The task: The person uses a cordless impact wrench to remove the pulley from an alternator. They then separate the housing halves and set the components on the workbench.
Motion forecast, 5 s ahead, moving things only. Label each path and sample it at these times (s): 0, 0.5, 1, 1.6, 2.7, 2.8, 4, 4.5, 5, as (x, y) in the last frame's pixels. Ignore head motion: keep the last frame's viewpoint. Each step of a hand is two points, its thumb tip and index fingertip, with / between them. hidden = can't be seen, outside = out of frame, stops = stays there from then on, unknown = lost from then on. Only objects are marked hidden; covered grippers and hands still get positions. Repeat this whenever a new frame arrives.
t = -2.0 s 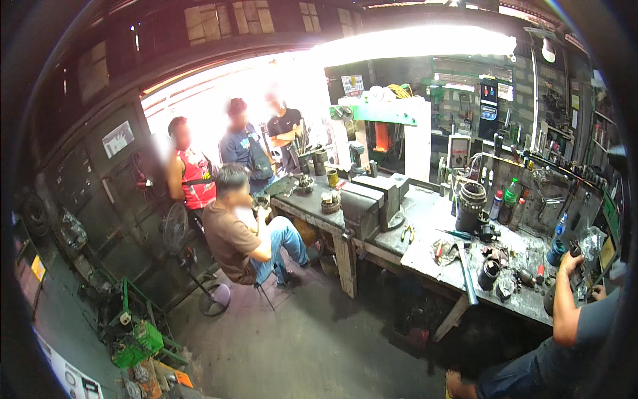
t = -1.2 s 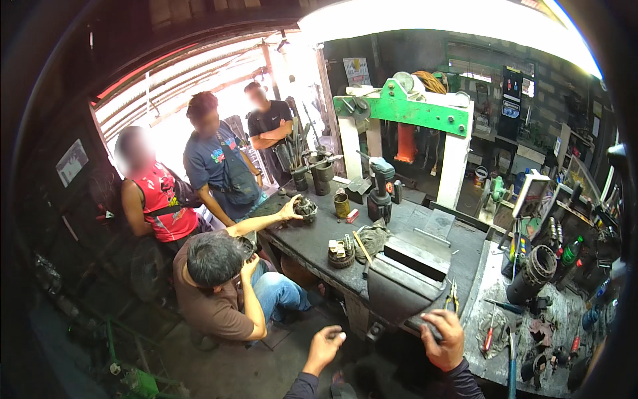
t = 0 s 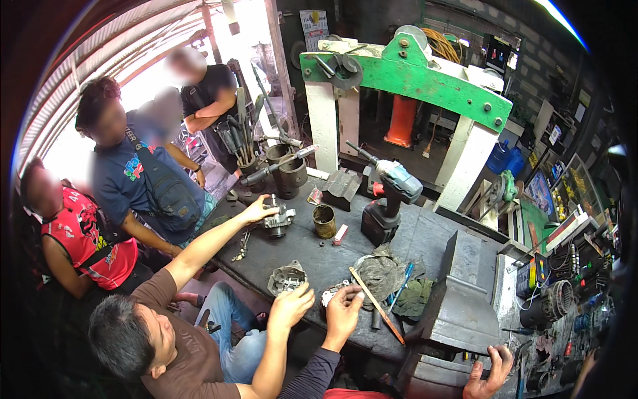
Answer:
silver alternator with black pulley: (278, 216) (278, 216) (278, 216) (278, 216) (278, 216) (278, 216) (278, 216) (278, 216) (271, 235)
left hand: (362, 296)/(360, 289) (386, 316)/(383, 308) (439, 351)/(433, 338) (451, 352)/(446, 338) (450, 351)/(444, 336) (450, 351)/(444, 336) (451, 352)/(446, 337) (378, 304)/(370, 293) (270, 224)/(242, 229)
right hand: (479, 360)/(492, 346) (476, 362)/(487, 348) (475, 366)/(485, 352) stops

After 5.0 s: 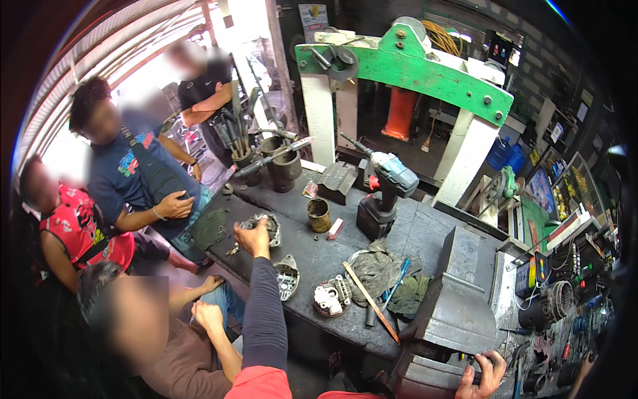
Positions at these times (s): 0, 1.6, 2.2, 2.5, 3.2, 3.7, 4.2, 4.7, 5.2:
silver alternator with black pulley: (265, 228) (496, 363) (516, 377) (519, 377) (523, 371) (479, 360) (441, 357) (488, 353) (512, 353)
left hand: (264, 217)/(236, 223) (402, 306)/(419, 300) (467, 332)/(468, 323) (481, 333)/(480, 325) (461, 326)/(466, 324) (454, 327)/(456, 322) (436, 332)/(438, 316) (472, 336)/(468, 315) (488, 351)/(483, 323)
right hand: (471, 364)/(478, 355) (472, 386)/(499, 335) (493, 367)/(491, 347) (488, 368)/(490, 344) (485, 387)/(504, 339) (487, 397)/(510, 342) outside/(475, 367) outside/(453, 388) outside/(447, 397)

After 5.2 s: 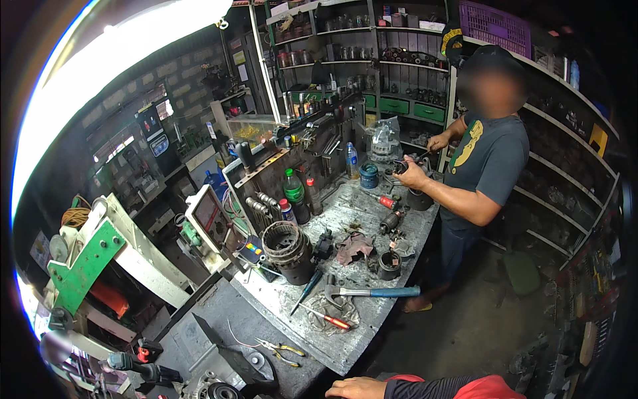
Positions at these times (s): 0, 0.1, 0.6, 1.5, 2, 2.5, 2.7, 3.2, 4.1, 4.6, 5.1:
silver alternator with black pulley: (212, 390) (213, 386) (211, 391) (209, 398) outside outside outside outside outside stops
chrome hex bit socket: hidden hidden hidden hidden hidden hidden (265, 269) (227, 388) (236, 386) stops
left hand: outside outside/(187, 398) outside outside outside outside outside outside/(201, 396) outside/(182, 398) outside outside
right hand: outside/(326, 395) outside/(326, 391) (352, 326)/(342, 316) (306, 104)/(310, 93) (302, 96)/(305, 95) (300, 105)/(291, 102) (274, 269)/(265, 257) (249, 384)/(243, 368) outside/(245, 378) (172, 363)/(165, 354) (144, 378)/(139, 368)

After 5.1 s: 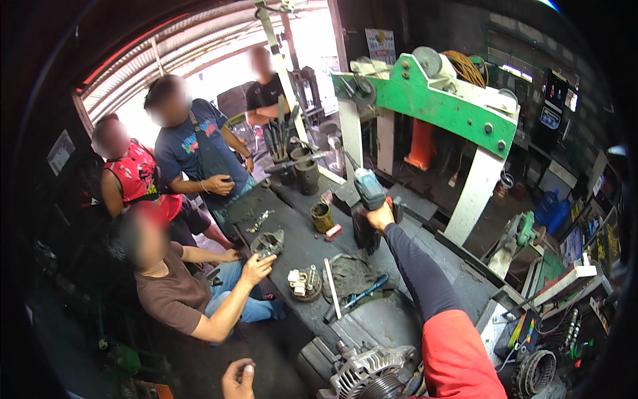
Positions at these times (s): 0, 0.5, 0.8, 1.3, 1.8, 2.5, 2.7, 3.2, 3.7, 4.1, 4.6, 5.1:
silver alternator with black pulley: (371, 377) (371, 377) (371, 377) (371, 377) (371, 377) (367, 369) (363, 362) (364, 364) (364, 365) (375, 370) stops
blue cordless impact wrench: (370, 199) (419, 191) (518, 234) hidden outside outside outside outside outside stops
long dark screwdriver bit adapter: (351, 162) (366, 147) (361, 155) (443, 292) (424, 314) (409, 305) stops
left hand: (250, 367)/(251, 362) (248, 287)/(246, 270) (460, 196)/(480, 138) (430, 295)/(448, 285) (415, 307)/(432, 302) (360, 330)/(376, 329) (350, 332)/(362, 318) (355, 337)/(364, 324) (357, 328)/(377, 323) outside outside outside
right hand: (356, 209)/(364, 199) (400, 195)/(405, 183) (486, 230)/(490, 207) outside/(550, 391) outside outside outside outside outside stops

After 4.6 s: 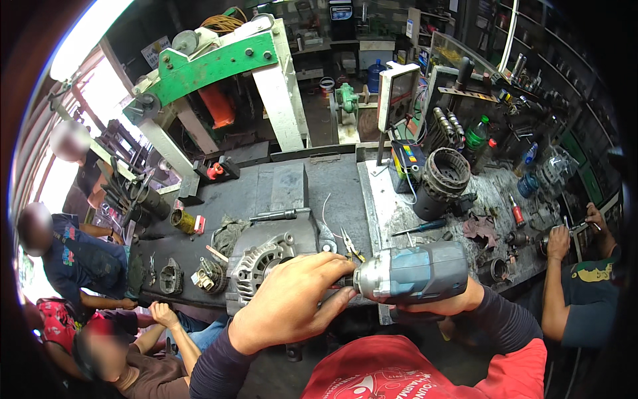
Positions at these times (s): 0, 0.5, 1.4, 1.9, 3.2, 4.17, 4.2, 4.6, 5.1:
silver alternator with black pulley: (259, 267) (259, 267) (259, 267) (266, 257) (277, 285) (278, 287) (279, 288) (279, 287) (274, 286)
blue cordless impact wrench: (413, 275) (409, 276) (401, 279) (389, 282) (419, 264) (425, 266) (424, 265) (430, 269) (417, 261)
left hand: (349, 298)/(350, 270) (345, 294)/(350, 264) (336, 297)/(339, 271) (327, 295)/(335, 268) (245, 257)/(259, 259) (267, 306)/(256, 256) stops
right hand: (400, 311)/(389, 288) (398, 312)/(388, 288) (398, 313)/(387, 275) (394, 311)/(387, 269) (413, 305)/(395, 285) (415, 305)/(389, 288) (415, 304)/(388, 288) (412, 310)/(388, 293) (402, 301)/(385, 289)

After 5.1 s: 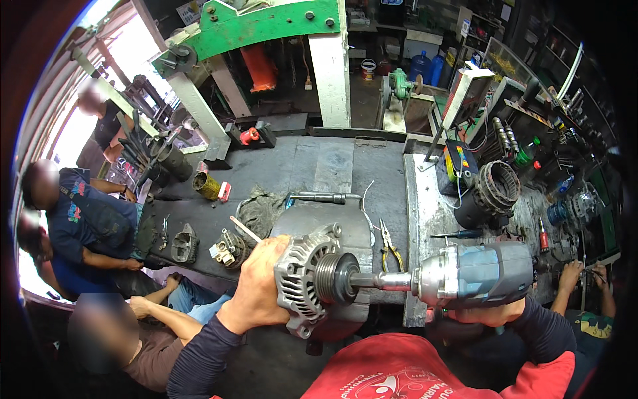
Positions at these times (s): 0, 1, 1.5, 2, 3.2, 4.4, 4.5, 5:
blue cordless impact wrench: (473, 276) (464, 280) (463, 281) (464, 284) hidden (464, 297) (464, 298) (468, 293)
chrome hex bit socket: (385, 280) (375, 281) (373, 282) (373, 283) hidden (375, 290) stops

